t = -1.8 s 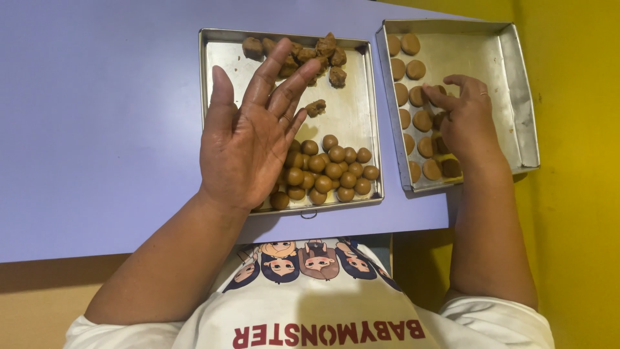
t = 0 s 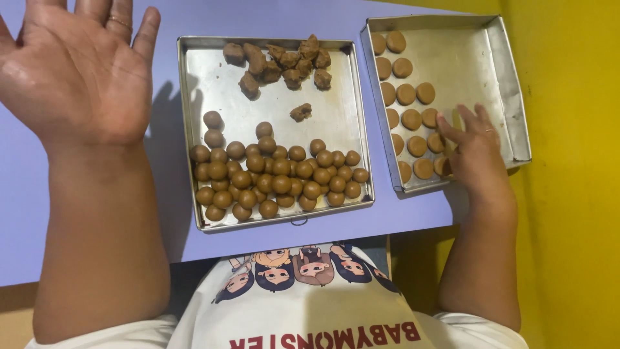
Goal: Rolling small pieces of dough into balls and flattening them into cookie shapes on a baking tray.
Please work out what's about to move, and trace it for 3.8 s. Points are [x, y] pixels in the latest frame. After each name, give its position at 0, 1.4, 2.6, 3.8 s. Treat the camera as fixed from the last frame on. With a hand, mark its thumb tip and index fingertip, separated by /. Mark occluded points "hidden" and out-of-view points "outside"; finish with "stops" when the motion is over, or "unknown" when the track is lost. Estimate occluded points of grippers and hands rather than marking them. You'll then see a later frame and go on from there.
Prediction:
left hand: outside [36, 12]/outside [54, 12]/outside [62, 19]/outside
right hand: [454, 149]/[438, 120] [480, 161]/[448, 131] [444, 172]/[417, 145] [470, 180]/[434, 138]

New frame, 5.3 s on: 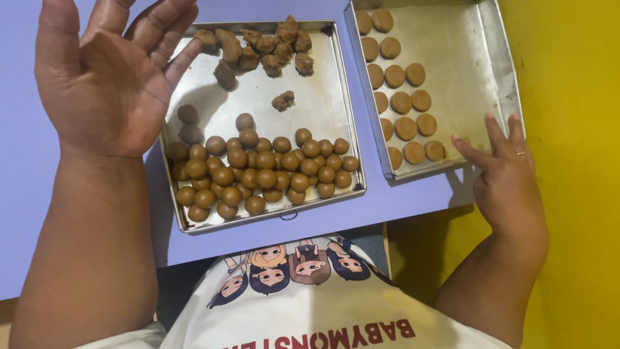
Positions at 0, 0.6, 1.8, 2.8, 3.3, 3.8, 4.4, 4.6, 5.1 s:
right hand: [497, 175]/[456, 142] [491, 172]/[450, 147] [441, 142]/[405, 102] [443, 72]/[405, 33] [427, 98]/[388, 46] [422, 105]/[397, 44] [426, 107]/[399, 47] [449, 61]/[406, 11] [421, 71]/[378, 19]

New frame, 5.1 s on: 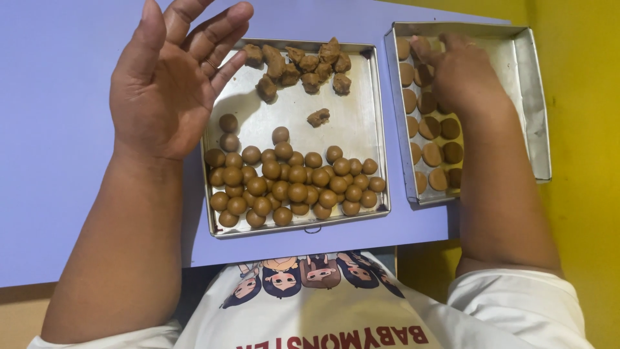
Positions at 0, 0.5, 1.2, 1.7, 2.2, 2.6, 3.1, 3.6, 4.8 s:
left hand: [150, 14]/outside [155, 12]/outside [152, 14]/outside [154, 18]/outside [158, 16]/outside [167, 19]/outside [169, 20]/[225, 0] [168, 24]/outside [170, 34]/[209, 6]
right hand: [452, 95]/[414, 41] [456, 104]/[425, 37] [452, 97]/[406, 40] [425, 107]/[396, 42] [436, 103]/[401, 45] [508, 107]/[463, 72] [464, 152]/[438, 100] [440, 153]/[427, 100] [368, 72]/[366, 67]

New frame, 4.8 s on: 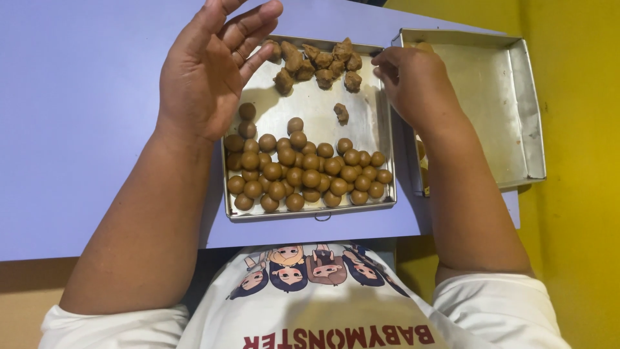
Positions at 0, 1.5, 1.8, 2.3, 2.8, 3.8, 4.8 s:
brown dough piece: [353, 81] [294, 122] hidden hidden hidden hidden hidden
left hand: [216, 10]/outside [274, 40]/[349, 42] [333, 123]/[375, 86] [311, 122]/[363, 64] [269, 116]/[345, 36] [337, 136]/[340, 77] [264, 244]/[252, 158]
right hand: [378, 69]/[376, 65] [301, 135]/[288, 77] [300, 175]/[262, 63] [311, 198]/[281, 90] [297, 254]/[244, 148] [331, 178]/[306, 65] [325, 194]/[309, 84]

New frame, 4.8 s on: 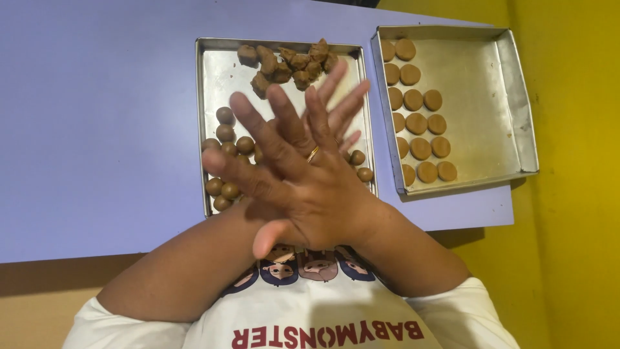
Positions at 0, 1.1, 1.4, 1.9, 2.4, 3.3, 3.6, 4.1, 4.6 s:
brown dough piece: hidden [296, 161] [286, 162] [284, 172] [287, 174] [292, 179] [289, 181] [286, 178] [297, 189]
left hand: [228, 244]/[210, 160] [250, 83]/[329, 60] [244, 81]/[320, 57] [249, 90]/[327, 73] [250, 92]/[331, 77] [248, 93]/[336, 74] [245, 95]/[336, 74] [245, 92]/[333, 71] [261, 100]/[341, 86]
right hand: [284, 193]/[266, 86] [367, 181]/[333, 66] [310, 222]/[292, 155] [309, 218]/[286, 166] [313, 207]/[293, 160] [326, 212]/[293, 172] [343, 210]/[304, 170] [317, 201]/[291, 160] [303, 194]/[297, 171]

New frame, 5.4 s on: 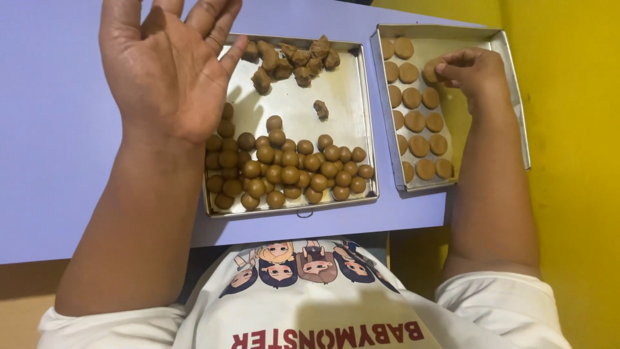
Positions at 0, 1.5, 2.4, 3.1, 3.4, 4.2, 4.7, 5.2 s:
brown dough piece: [331, 59] [331, 69] [310, 91] [296, 79] [311, 89] [298, 78] hidden hidden
left hand: outside [187, 9]/outside [317, 82]/[312, 77] [297, 69]/[309, 62] [313, 79]/[322, 72] [298, 71]/[310, 59] [312, 80]/[317, 67] [256, 60]/[331, 57]
right hand: [436, 68]/[443, 63] [346, 76]/[338, 58] [330, 82]/[334, 70] [350, 104]/[330, 79] [325, 88]/[320, 76] [336, 116]/[326, 117] [324, 105]/[310, 75] [280, 180]/[267, 135]

